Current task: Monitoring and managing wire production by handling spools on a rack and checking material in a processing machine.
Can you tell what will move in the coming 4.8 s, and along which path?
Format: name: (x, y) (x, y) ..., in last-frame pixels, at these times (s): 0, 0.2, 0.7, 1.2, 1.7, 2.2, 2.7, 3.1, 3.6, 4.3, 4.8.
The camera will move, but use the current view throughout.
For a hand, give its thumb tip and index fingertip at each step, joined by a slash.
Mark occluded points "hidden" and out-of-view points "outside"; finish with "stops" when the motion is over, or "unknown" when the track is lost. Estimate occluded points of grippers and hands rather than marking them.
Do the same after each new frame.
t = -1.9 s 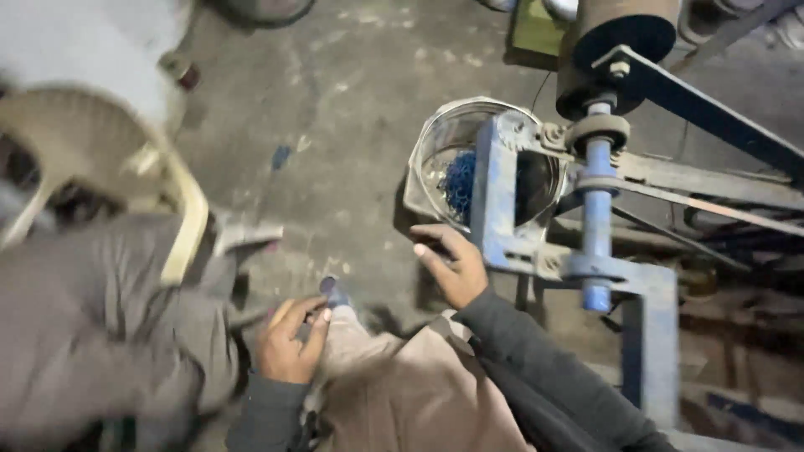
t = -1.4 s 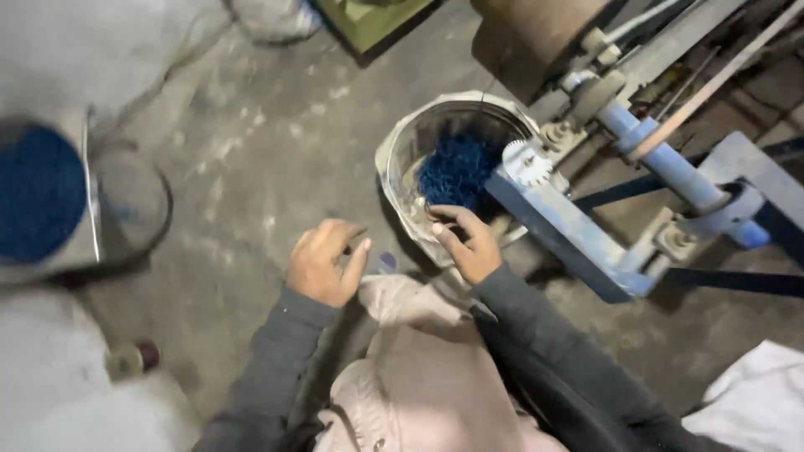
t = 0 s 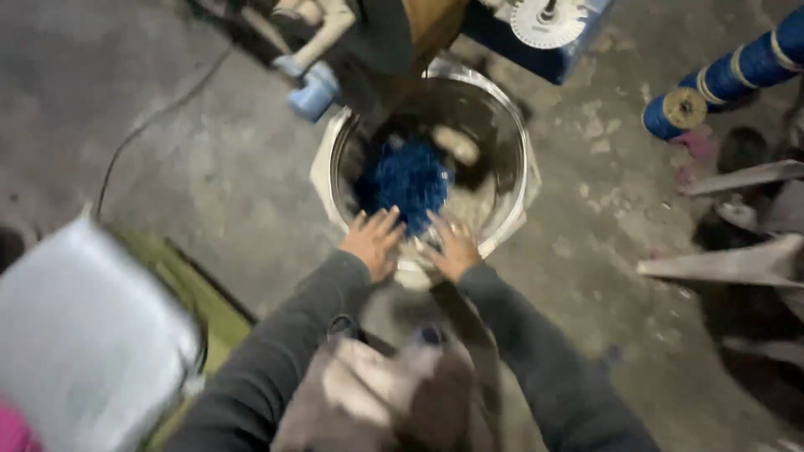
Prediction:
round metal bucket: (427, 169) (427, 169) (427, 169) (436, 179) (426, 201) (438, 202) (449, 198) (433, 203) (436, 196) (477, 145) (477, 145)
left hand: (397, 261)/(405, 227) (414, 225)/(429, 195) (401, 187)/(404, 163) (377, 214)/(379, 199) (334, 210)/(337, 172) (356, 253)/(356, 215) (411, 293)/(415, 280) (414, 288)/(416, 274) (407, 292)/(411, 281) (489, 178)/(492, 162) (484, 153)/(481, 157)
right hand: (422, 246)/(429, 210) (432, 224)/(442, 195) (462, 234)/(478, 208) (520, 185)/(553, 161) (424, 299)/(423, 275) (502, 280)/(498, 268) (561, 219)/(557, 207) (550, 183)/(556, 185) (385, 149)/(405, 104) (409, 198)/(412, 193) (503, 145)/(504, 135)

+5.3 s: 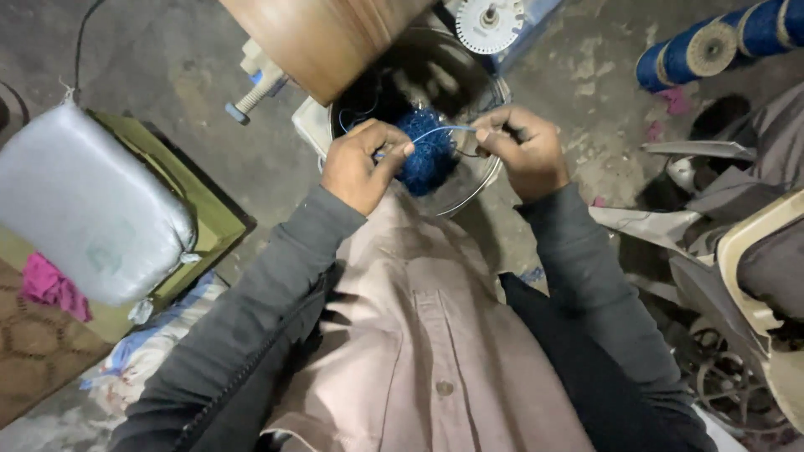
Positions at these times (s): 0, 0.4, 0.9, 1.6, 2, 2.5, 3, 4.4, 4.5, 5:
thin blue wire strand: (442, 128) (457, 172) (459, 159) (481, 154) (470, 101) (410, 118) (359, 132) (467, 131) (455, 145) (411, 163)
left hand: (408, 146)/(410, 146) (445, 176)/(444, 172) (444, 164)/(447, 160) (467, 160)/(463, 157) (443, 142)/(447, 117) (409, 195)/(403, 183) (434, 179)/(434, 136) (406, 142)/(403, 139) (402, 141)/(398, 134) (380, 187)/(379, 175)
right hand: (472, 131)/(474, 122) (468, 171)/(466, 159) (477, 162)/(476, 159) (494, 156)/(502, 146) (485, 107)/(491, 101) (366, 77)/(383, 74) (401, 196)/(393, 179) (528, 124)/(537, 112) (514, 123)/(523, 111) (420, 110)/(431, 72)

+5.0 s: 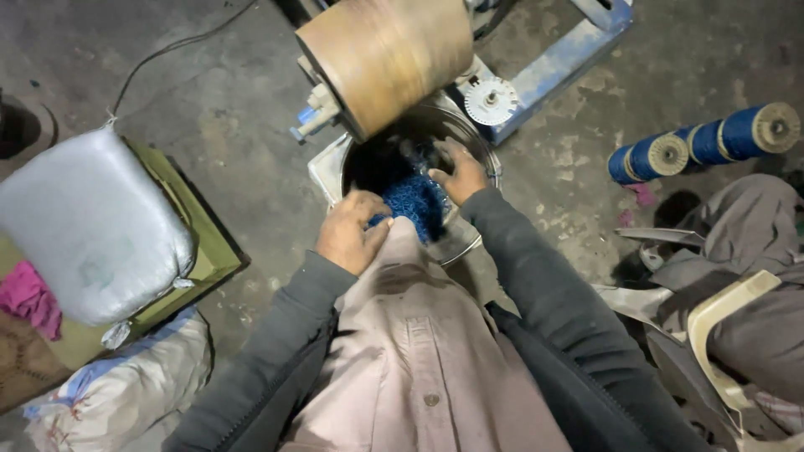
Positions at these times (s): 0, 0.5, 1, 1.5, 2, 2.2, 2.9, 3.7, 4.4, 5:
thin blue wire strand: (419, 206) (386, 217) (428, 205) (465, 184) (473, 188) (472, 184) (445, 206) (419, 226) (473, 211) (468, 204)
left hand: (390, 222)/(391, 212) (395, 221)/(396, 210) (411, 213)/(414, 205) (403, 187)/(409, 179) (413, 189)/(416, 177) (408, 186)/(413, 174) (399, 229)/(408, 203) (419, 230)/(425, 211) (403, 209)/(403, 204) (402, 202)/(397, 195)
right hand: (428, 168)/(439, 140) (385, 172)/(381, 182) (447, 207)/(444, 200) (528, 190)/(527, 186) (534, 191)/(540, 183) (530, 186)/(536, 178) (414, 149)/(423, 127) (428, 228)/(428, 218) (545, 214)/(540, 215) (535, 210)/(542, 203)

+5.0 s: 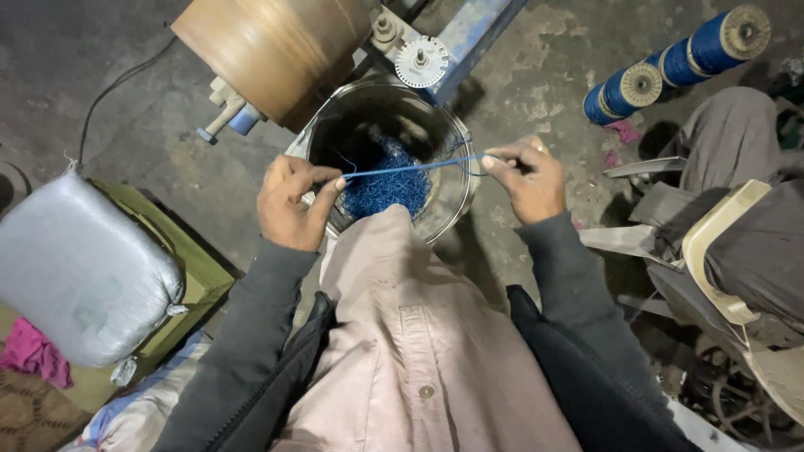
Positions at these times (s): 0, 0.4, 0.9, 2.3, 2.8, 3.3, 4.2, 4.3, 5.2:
round notched wire gauge: (421, 62) (421, 62) (421, 62) (437, 43) (441, 156) (445, 155) (441, 158) (439, 159) (427, 162)
thin blue wire strand: (412, 168) hidden hidden (340, 164) (362, 165) (422, 194) (419, 198) (419, 197) (413, 201)
left hand: (340, 179)/(334, 173) (345, 195)/(344, 186) (336, 220)/(337, 215) (379, 196)/(386, 183) (418, 196)/(418, 177) (427, 202)/(423, 176) (430, 206)/(424, 176) (430, 206)/(424, 177) (425, 210)/(417, 179)
right hand: (484, 161)/(492, 153) (442, 156)/(444, 124) (339, 122)/(346, 115) (441, 58)/(451, 43) (456, 156)/(458, 141) (440, 178)/(469, 119) (436, 182)/(466, 118) (437, 182)/(467, 120) (422, 183)/(457, 124)

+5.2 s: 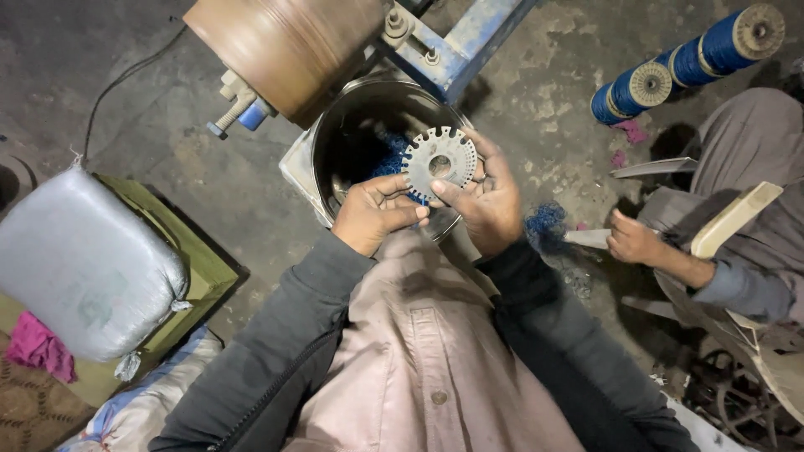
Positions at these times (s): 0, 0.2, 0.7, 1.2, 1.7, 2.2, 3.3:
round notched wire gauge: (438, 164) (438, 163) (440, 160) (462, 79) (430, 54) (428, 59) (427, 69)
left hand: (434, 212)/(426, 180) (433, 212)/(425, 181) (432, 214)/(428, 183) (415, 203)/(415, 154) (387, 239)/(386, 207) (395, 241)/(397, 215) (265, 264)/(275, 252)
right hand: (432, 184)/(468, 125) (432, 184)/(467, 125) (445, 178)/(471, 123) (462, 94)/(500, 47) (434, 75)/(451, 47) (430, 79)/(447, 48) (378, 202)/(378, 217)

